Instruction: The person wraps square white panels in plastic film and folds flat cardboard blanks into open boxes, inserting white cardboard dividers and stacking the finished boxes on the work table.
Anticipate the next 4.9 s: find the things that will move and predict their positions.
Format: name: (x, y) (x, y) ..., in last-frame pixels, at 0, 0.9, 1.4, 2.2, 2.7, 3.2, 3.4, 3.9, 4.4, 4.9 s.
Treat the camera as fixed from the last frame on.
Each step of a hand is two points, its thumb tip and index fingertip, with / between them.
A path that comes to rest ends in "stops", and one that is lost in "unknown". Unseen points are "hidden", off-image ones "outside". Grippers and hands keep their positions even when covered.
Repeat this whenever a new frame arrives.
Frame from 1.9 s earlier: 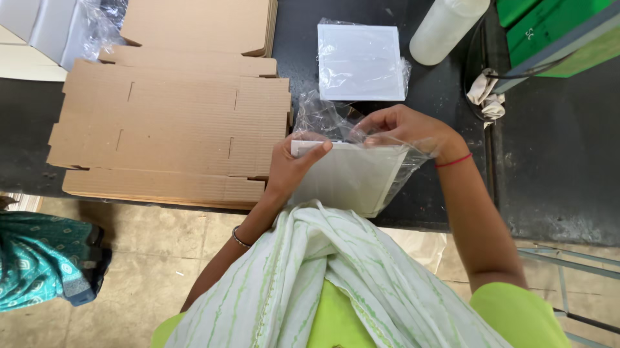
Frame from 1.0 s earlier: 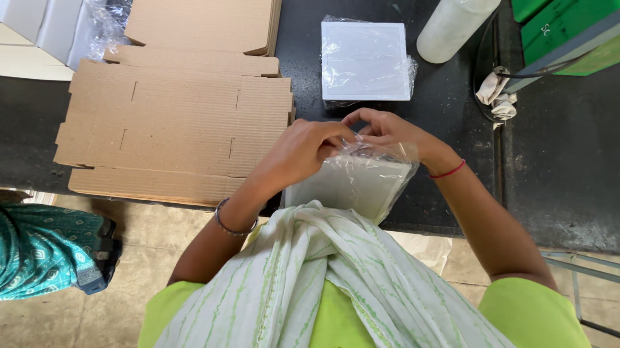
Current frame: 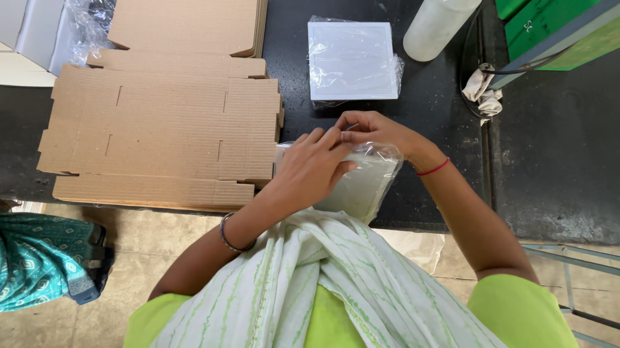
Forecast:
square white panel in clear plastic wrap: (341, 182) (340, 180) (338, 177) (348, 61) (353, 51) (349, 55) stops
left hand: (354, 166)/(348, 150) (338, 156)/(344, 152) (330, 156)/(337, 145) (244, 139)/(224, 123) (231, 175)/(219, 161) (228, 149)/(223, 137) (197, 58)/(166, 29) (204, 49)/(175, 29) (198, 45)/(175, 26) (198, 45)/(173, 25)
right hand: (342, 137)/(335, 137) (342, 138)/(331, 142) (336, 137)/(332, 143) (373, 85)/(365, 52) (354, 101)/(346, 84) (332, 124)/(328, 106) (309, 122)/(306, 111) (268, 3)/outside outside outside

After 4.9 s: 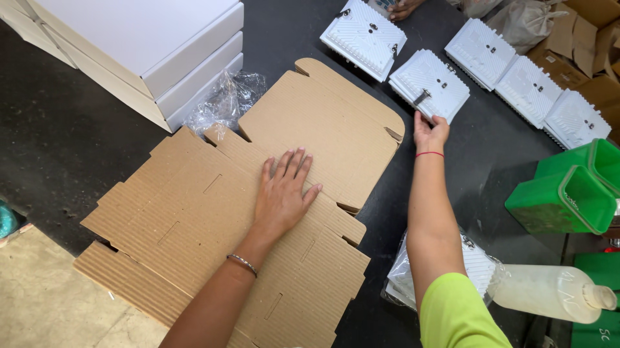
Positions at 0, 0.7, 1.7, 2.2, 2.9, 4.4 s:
square white panel with ribbed back: (428, 91) (461, 141) (252, 270) (267, 295) (267, 287) (267, 287)
square white panel with ribbed back: (431, 85) (472, 131) (318, 280) (413, 253) (349, 161) (352, 171)
clear plastic bag: (226, 101) (226, 101) (226, 101) (226, 101) (226, 101) (226, 237)
left hand: (318, 187)/(308, 156) (318, 186)/(308, 158) (260, 317)/(253, 279) (217, 305)/(201, 267) (166, 258)/(161, 236) unknown
right hand: (438, 107)/(434, 101) (501, 197)/(499, 181) outside/(351, 333) (440, 331)/(451, 307) (342, 227)/(349, 210) outside

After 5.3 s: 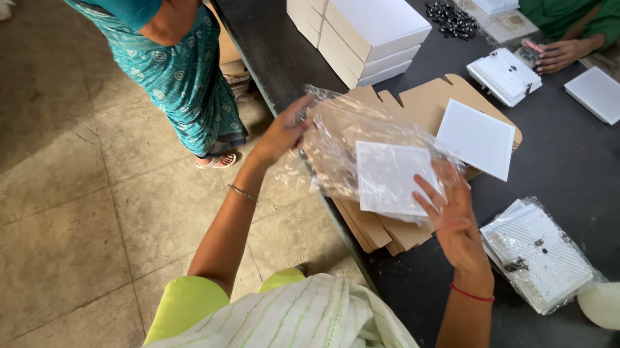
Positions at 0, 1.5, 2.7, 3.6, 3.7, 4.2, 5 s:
square white panel with ribbed back: (395, 180) (395, 180) (453, 209) (435, 218) (435, 216) (436, 228) (414, 203)
clear plastic bag: (373, 155) (328, 112) (347, 116) (354, 148) (351, 150) (332, 155) (394, 196)
left hand: (312, 119)/(310, 94) (359, 106)/(371, 95) (374, 126)/(407, 119) (371, 200)/(418, 175) (381, 206)/(435, 172) (387, 188)/(415, 155) (456, 243)/(499, 222)
right hand: (456, 223)/(443, 171) (458, 206)/(456, 180) (525, 205)/(515, 206) (491, 243)/(481, 233) (491, 240)/(482, 233) (498, 255)/(490, 250) (465, 240)/(463, 234)

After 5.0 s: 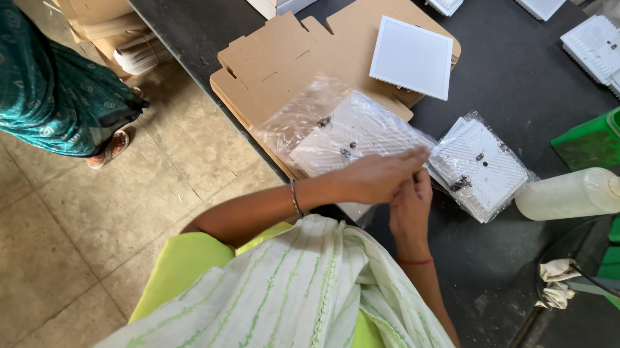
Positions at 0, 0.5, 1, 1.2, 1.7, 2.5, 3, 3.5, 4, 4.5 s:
square white panel with ribbed back: (356, 143) (338, 130) (374, 89) (405, 165) (395, 238) (405, 254) (403, 250) (387, 237) (395, 247) (388, 235)
clear plastic bag: (334, 140) (353, 148) (402, 98) (439, 145) (413, 232) (412, 249) (412, 251) (393, 230) (403, 245) (395, 235)
left hand: (398, 178)/(435, 148) (307, 176)/(328, 122) (352, 102)/(354, 76) (396, 128)/(394, 116) (412, 193)/(408, 192) (433, 211)/(452, 206) (441, 214)/(451, 211) (481, 282)/(486, 217) (446, 213)/(446, 212) (420, 199)/(432, 204)
right hand: (408, 172)/(406, 166) (384, 151)/(385, 142) (501, 154)/(492, 131) (535, 172)/(530, 169) (444, 221)/(431, 210) (443, 217)/(433, 202) (443, 214)/(434, 208) (442, 211)/(435, 208) (443, 209)/(435, 209) (439, 218)/(437, 213)

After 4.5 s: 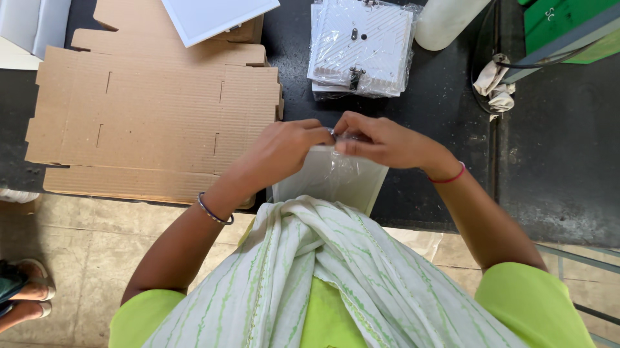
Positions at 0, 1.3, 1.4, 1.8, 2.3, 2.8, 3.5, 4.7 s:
square white panel with ribbed back: (329, 177) (425, 149) stops
square white panel with ribbed back: (215, 14) outside outside outside (157, 39) (179, 103) hidden hidden
clear plastic bag: (337, 169) (423, 149) stops
large white sack: (417, 242) (417, 242) (417, 242) (417, 242) (417, 242) (417, 242) (429, 297) (452, 311)
left hand: (313, 144)/(326, 140) (187, 19)/(189, 28) (183, 24)/(187, 30) (183, 12)/(175, 19) (129, 93)/(125, 87) (156, 166)/(156, 165) (379, 258)/(386, 251) (407, 297)/(429, 269)
right hand: (339, 149)/(339, 140) (436, 94)/(437, 86) (447, 111)/(446, 105) (454, 175)/(453, 169) (447, 234)/(448, 229) (366, 265)/(383, 246) (372, 319)/(365, 306) (409, 249)/(410, 242)

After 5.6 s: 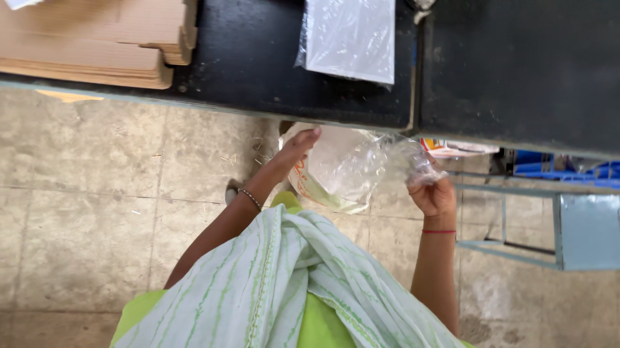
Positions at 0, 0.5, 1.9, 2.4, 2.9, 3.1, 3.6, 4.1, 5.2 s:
clear plastic bag: (387, 164) (299, 154) outside outside outside outside outside outside outside
large white sack: (334, 166) (315, 152) (315, 152) (315, 152) (315, 152) hidden hidden hidden hidden
left hand: (317, 132)/(318, 134) (211, 105)/(225, 109) outside outside outside outside outside outside outside
right hand: (435, 167)/(423, 150) (383, 141)/(388, 137) outside outside outside (45, 8)/outside outside outside outside

